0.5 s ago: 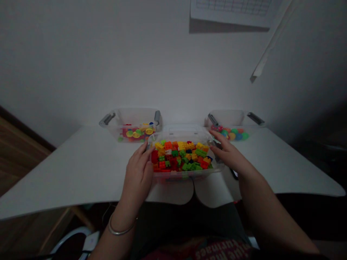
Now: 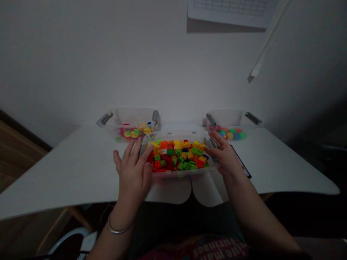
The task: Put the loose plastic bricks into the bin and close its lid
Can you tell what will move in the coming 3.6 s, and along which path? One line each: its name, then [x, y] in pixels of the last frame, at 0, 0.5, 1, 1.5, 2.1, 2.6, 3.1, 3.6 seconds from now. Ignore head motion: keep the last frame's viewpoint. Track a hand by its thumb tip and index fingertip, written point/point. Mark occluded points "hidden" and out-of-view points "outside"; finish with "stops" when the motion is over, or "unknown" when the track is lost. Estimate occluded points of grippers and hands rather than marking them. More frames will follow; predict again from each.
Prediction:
clear bin of colorful bricks: [179, 158] [152, 155] [143, 154] [144, 154] [144, 154] [145, 154] [157, 153] [169, 153]
white lid with gray handle: [180, 132] [180, 132] [180, 132] [183, 134] [183, 133] [183, 129] [184, 120] [179, 127]
left hand: [149, 162]/[155, 147] [176, 166]/[179, 156] [175, 165]/[180, 158] [175, 166]/[180, 158] [175, 165]/[179, 158] [177, 165]/[180, 160] [189, 165]/[191, 161] [185, 173]/[195, 166]
right hand: [205, 148]/[209, 130] [186, 146]/[191, 133] [185, 144]/[182, 134] [197, 142]/[195, 141] [198, 143]/[195, 144] [200, 140]/[198, 138] [208, 135]/[208, 132] [210, 144]/[209, 143]

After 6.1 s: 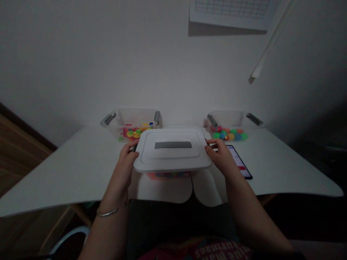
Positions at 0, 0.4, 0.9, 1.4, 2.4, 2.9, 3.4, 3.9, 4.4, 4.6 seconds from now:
clear bin of colorful bricks: [172, 165] [173, 165] [174, 168] [175, 168] [162, 162] [159, 161] [159, 161] [161, 162] [166, 166] [169, 165]
white lid with gray handle: [173, 148] [173, 149] [175, 151] [175, 152] [162, 147] [160, 147] [160, 147] [162, 147] hidden hidden
white plastic lid: [182, 134] [182, 134] [182, 134] [182, 134] [182, 134] [185, 133] [185, 131] [192, 120] [167, 141] [170, 140]
white plastic lid: hidden hidden hidden hidden hidden hidden hidden [191, 123] [166, 148] [169, 146]
left hand: [138, 153]/[139, 141] [142, 150]/[144, 139] [141, 154]/[140, 137] [148, 154]/[147, 137] [169, 159]/[172, 150] [166, 158]/[169, 149] [166, 159]/[169, 150] [168, 159]/[171, 150] [136, 159]/[125, 138] [141, 158]/[139, 143]
right hand: [205, 146]/[206, 143] [206, 145]/[201, 138] [207, 151]/[205, 136] [203, 153]/[200, 136] [192, 147]/[194, 132] [201, 148]/[198, 146] [200, 141]/[201, 142] [218, 133]/[219, 134] [199, 158]/[201, 160] [197, 163]/[203, 160]

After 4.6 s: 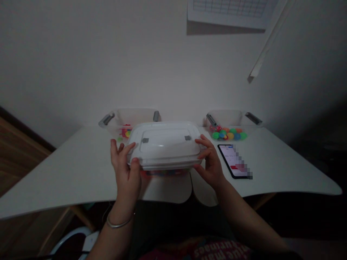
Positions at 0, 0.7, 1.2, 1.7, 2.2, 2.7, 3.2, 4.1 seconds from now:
clear bin of colorful bricks: [165, 166] [187, 151] [185, 139] [184, 133] stops
white plastic lid: [165, 141] [189, 128] [187, 120] [185, 115] stops
white plastic lid: [165, 147] [189, 133] [187, 123] [185, 118] hidden hidden hidden hidden
clear bin of round toys: [130, 123] [130, 123] [130, 123] [130, 123] [127, 127] [122, 141] [133, 160] [157, 157]
left hand: [137, 159]/[135, 144] [172, 152]/[171, 138] [171, 135]/[166, 120] [168, 129]/[165, 116] [152, 130]/[149, 123] [146, 143]/[146, 142] [166, 170]/[168, 163] [197, 164]/[201, 154]
right hand: [193, 164]/[200, 161] [207, 148]/[207, 142] [200, 134]/[199, 129] [199, 128]/[197, 122] [198, 127]/[198, 124] stops

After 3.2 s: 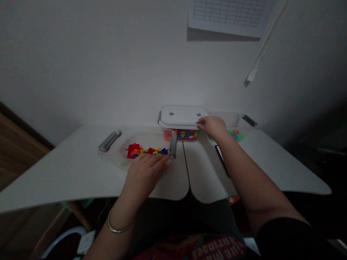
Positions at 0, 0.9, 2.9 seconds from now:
white plastic lid: [185, 115] [184, 114] [166, 133]
clear bin of round toys: [140, 149] [160, 150] [166, 158]
left hand: [167, 164]/[169, 157] [196, 159]/[199, 150] [142, 151]/[114, 130]
right hand: [198, 126]/[198, 123] [199, 125]/[197, 122] [195, 151]/[190, 152]

